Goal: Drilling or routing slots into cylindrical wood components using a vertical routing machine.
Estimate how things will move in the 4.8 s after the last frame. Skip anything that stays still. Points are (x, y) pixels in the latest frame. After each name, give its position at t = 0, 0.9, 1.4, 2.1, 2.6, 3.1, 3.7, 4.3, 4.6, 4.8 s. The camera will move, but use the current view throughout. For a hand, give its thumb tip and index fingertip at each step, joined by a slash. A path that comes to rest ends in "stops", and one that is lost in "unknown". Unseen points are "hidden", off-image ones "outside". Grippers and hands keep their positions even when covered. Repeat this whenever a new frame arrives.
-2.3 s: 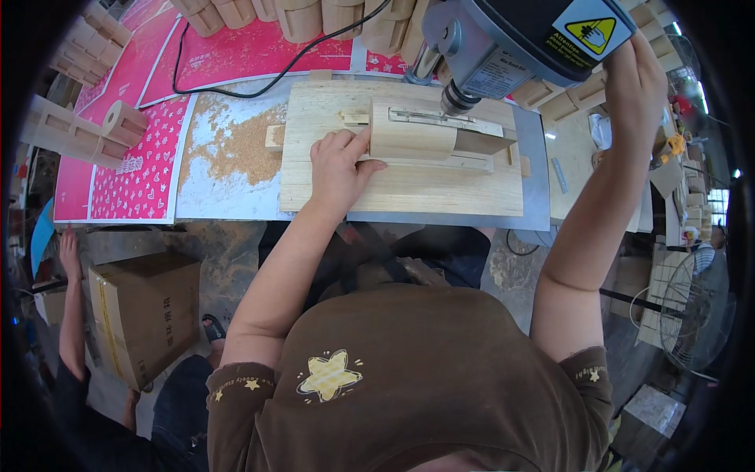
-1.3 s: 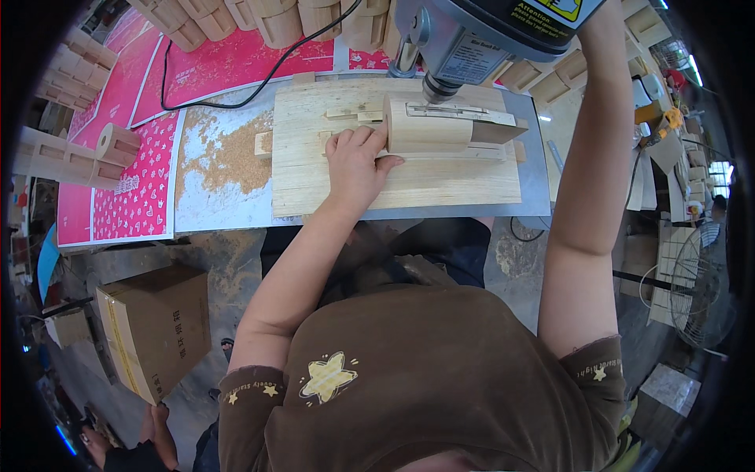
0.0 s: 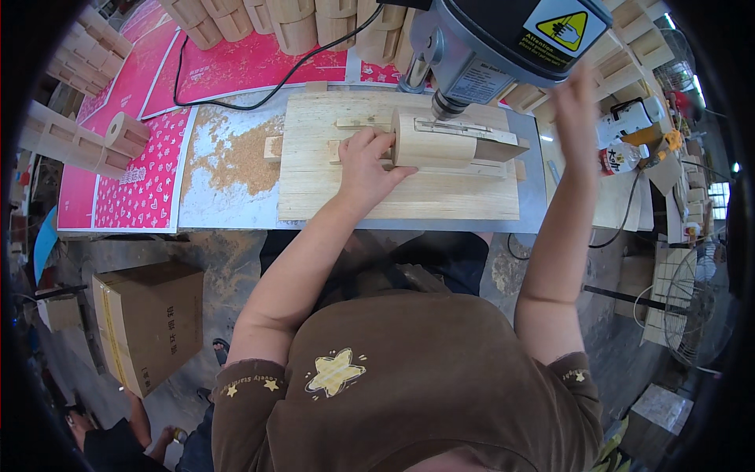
slotted wooden cylinder: (434, 138) (356, 175) (427, 147) (411, 135) (415, 134) (444, 136) (442, 138) (436, 137) (386, 154) (320, 165)
wooden sliding jig with guide arm: (491, 146) (440, 180) (476, 158) (472, 145) (473, 147) (498, 148) (492, 149) (490, 148) (463, 163) (447, 177)
drill press feed lever with red knob: hidden hidden (512, 90) (524, 101) (533, 110) (532, 111) (530, 112) hidden hidden hidden
left hand: (410, 169)/(401, 143) (332, 158)/(324, 179) (403, 197)/(385, 146) (382, 174)/(375, 132) (383, 173)/(375, 133) (405, 172)/(401, 133) (406, 172)/(402, 135) (413, 172)/(401, 145) (357, 184)/(346, 167) (299, 168)/(295, 179)
right hand: (547, 73)/(554, 56) (475, 181)/(483, 162) (480, 163)/(488, 140) (596, 4)/outside (516, 146)/(512, 136) (582, 6)/(580, 3) (511, 146)/(508, 137) (548, 69)/(548, 56) (493, 168)/(501, 149) (486, 181)/(494, 162)

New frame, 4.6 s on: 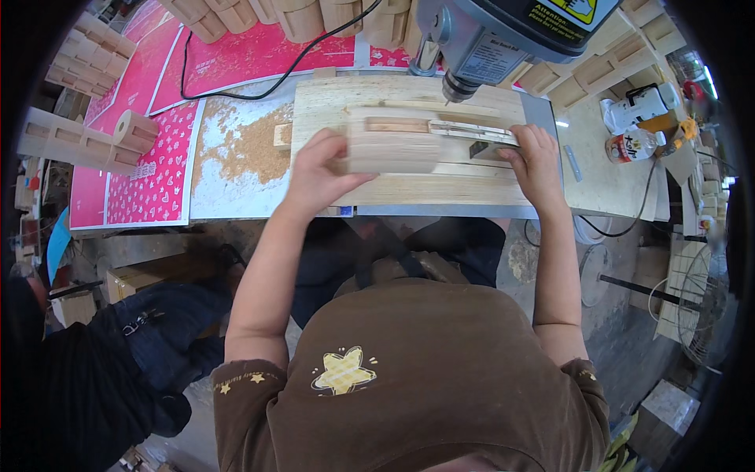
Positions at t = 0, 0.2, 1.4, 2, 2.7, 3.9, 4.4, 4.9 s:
slotted wooden cylinder: (392, 140) (324, 155) (418, 120) (415, 122) (434, 122) (454, 122) (393, 147) (73, 155)
wooden sliding jig with guide arm: (472, 146) (455, 161) (472, 126) (476, 130) (494, 132) (505, 124) (484, 150) (456, 182)
left hand: (364, 172)/(351, 155) (304, 159)/(301, 170) (389, 162)/(377, 122) (385, 163)/(375, 124) (405, 160)/(397, 121) (433, 152)/(417, 115) (368, 169)/(353, 139) (101, 146)/(84, 144)
right hand: (502, 150)/(510, 131) (496, 164)/(503, 144) (485, 125)/(492, 91) (595, 83)/(590, 75) outside outside (515, 165)/(516, 148) (508, 198)/(513, 183)

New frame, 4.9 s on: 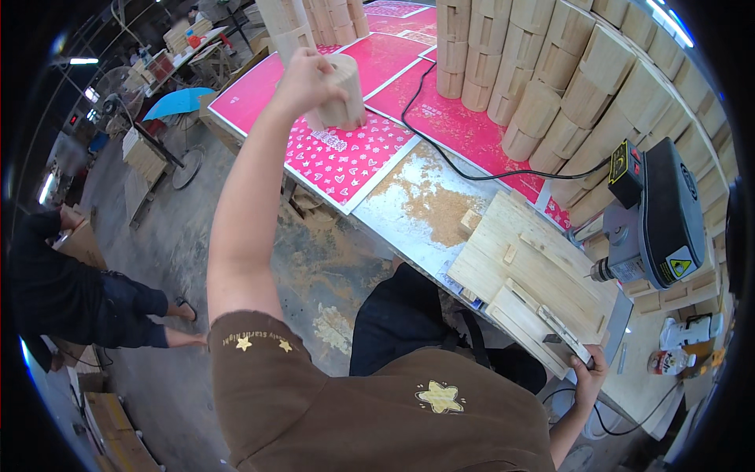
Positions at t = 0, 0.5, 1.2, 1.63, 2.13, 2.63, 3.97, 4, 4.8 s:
slotted wooden cylinder: (536, 109) (536, 109) (536, 109) (536, 109) (510, 154) (538, 294) (575, 289) (573, 288) (559, 275)
wooden sliding jig with guide arm: (546, 330) (547, 346) (549, 336) (546, 334) (549, 337) (563, 326) (599, 315) (597, 311) (589, 307)
left hand: (344, 96)/(329, 76) (350, 69)/(336, 63) (484, 94)/(472, 67) (536, 128)/(512, 99) (489, 138)/(483, 121) (532, 280)/(531, 267) (534, 306)/(546, 274) (533, 303)/(545, 271) (519, 292)/(525, 271)
right hand: (572, 360)/(581, 352) (569, 375)/(577, 368) (571, 369)/(581, 359) (566, 360)/(575, 351) (572, 361)/(579, 352) (589, 341)/(595, 331) (600, 315)/(610, 304) (599, 315)/(609, 304) (698, 243)/(703, 227)

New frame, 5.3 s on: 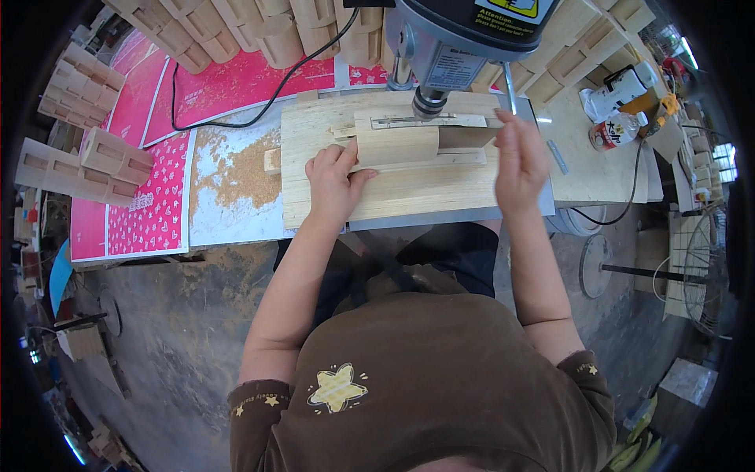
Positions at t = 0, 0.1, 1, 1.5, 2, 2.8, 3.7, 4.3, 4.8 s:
slotted wooden cylinder: (396, 137) (400, 136) (426, 134) (430, 131) (427, 134) (353, 189) (293, 204) (348, 213) (320, 220)
wooden sliding jig with guide arm: (460, 135) (463, 135) (484, 133) (489, 135) (477, 138) (442, 183) (445, 187) (446, 198) (468, 191)
drill press feed lever with red knob: (510, 88) (511, 89) (515, 87) hidden hidden hidden hidden hidden (541, 4)
left hand: (373, 175)/(361, 141) (374, 174)/(362, 140) (397, 170)/(387, 139) (402, 169)/(391, 134) (401, 167)/(387, 143) (324, 170)/(322, 193) (258, 202)/(264, 195) (310, 194)/(312, 201) (298, 195)/(295, 194)
right hand: (503, 123)/(497, 116) (494, 125)/(490, 116) (513, 122)/(505, 115) (565, 29)/(555, 31) (488, 131)/(483, 105) (481, 178)/(483, 159) (493, 186)/(496, 164) (481, 197)/(484, 174) (527, 165)/(536, 142)

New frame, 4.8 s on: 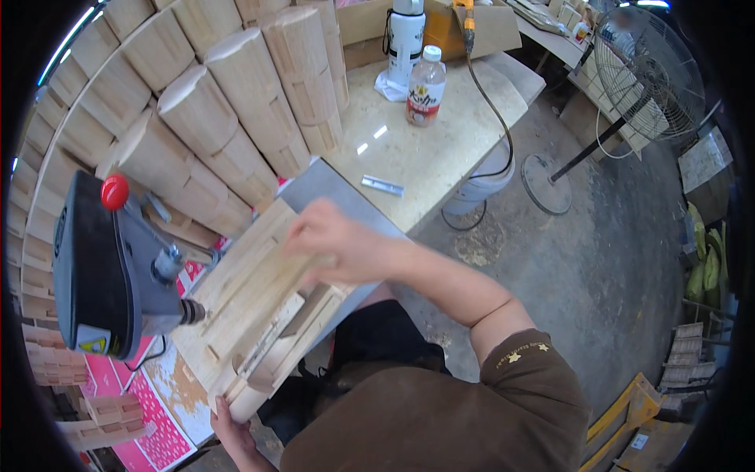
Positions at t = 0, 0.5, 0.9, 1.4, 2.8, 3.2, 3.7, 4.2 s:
slotted wooden cylinder: (244, 395) (247, 370) (246, 384) (243, 388) (245, 378) (243, 377) (239, 379) (242, 383)
orange air blow gun: (466, 17) (466, 17) (466, 17) (507, 3) (293, 255) (272, 280) (271, 283) (299, 304)
left hand: (213, 396)/(219, 387) (224, 378)/(228, 384) (226, 386)/(202, 384) (288, 383)/(228, 359) (270, 363)/(242, 354) (271, 362)/(242, 354) (269, 363)/(242, 357) (272, 368)/(248, 363)
right hand: (310, 271)/(296, 248) (363, 33)/(361, 20) (389, 23)/(383, 5) (521, 17)/(506, 8) (323, 244)/(338, 235) (307, 260)/(324, 247) (307, 265)/(326, 247) (346, 303)/(339, 267)

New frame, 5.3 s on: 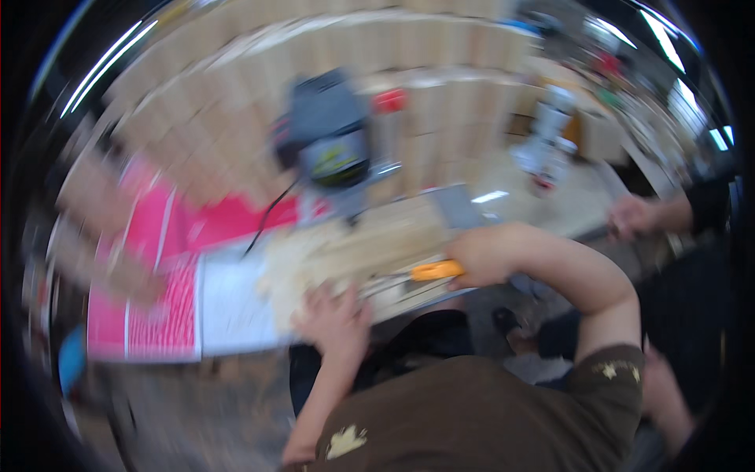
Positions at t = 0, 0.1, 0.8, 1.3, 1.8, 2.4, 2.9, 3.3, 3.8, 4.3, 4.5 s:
slotted wooden cylinder: (336, 303) (316, 314) (330, 304) (324, 310) (220, 348) (305, 329) (337, 322) (363, 304) (364, 252) (347, 250) (347, 252)
wooden sliding jig with guide arm: (399, 290) (399, 290) (398, 284) (396, 283) (378, 331) (401, 298) (419, 295) (418, 290) (405, 243) (387, 237) (394, 239)
orange air blow gun: (435, 271) (480, 248) (603, 323) (658, 363) (658, 363) (658, 363) (658, 363) (658, 363) (658, 363) (658, 363) hidden
left hand: (361, 305)/(349, 287) (348, 315)/(333, 298) (349, 324)/(307, 286) (332, 331)/(291, 309) (237, 368)/(182, 343) (304, 351)/(258, 313) (335, 346)/(298, 301) (370, 335)/(328, 290) (358, 293)/(334, 263) (339, 286)/(319, 257) (338, 290)/(319, 267)
right hand: (448, 291)/(459, 268) (474, 271)/(480, 256) (432, 287)/(424, 251) (426, 272)/(425, 253) (435, 323)/(420, 318) (453, 282)/(449, 266) (455, 279)/(450, 264) (431, 287)/(426, 275) (422, 244)/(417, 221) (402, 232)/(405, 203) (403, 247)/(420, 243)

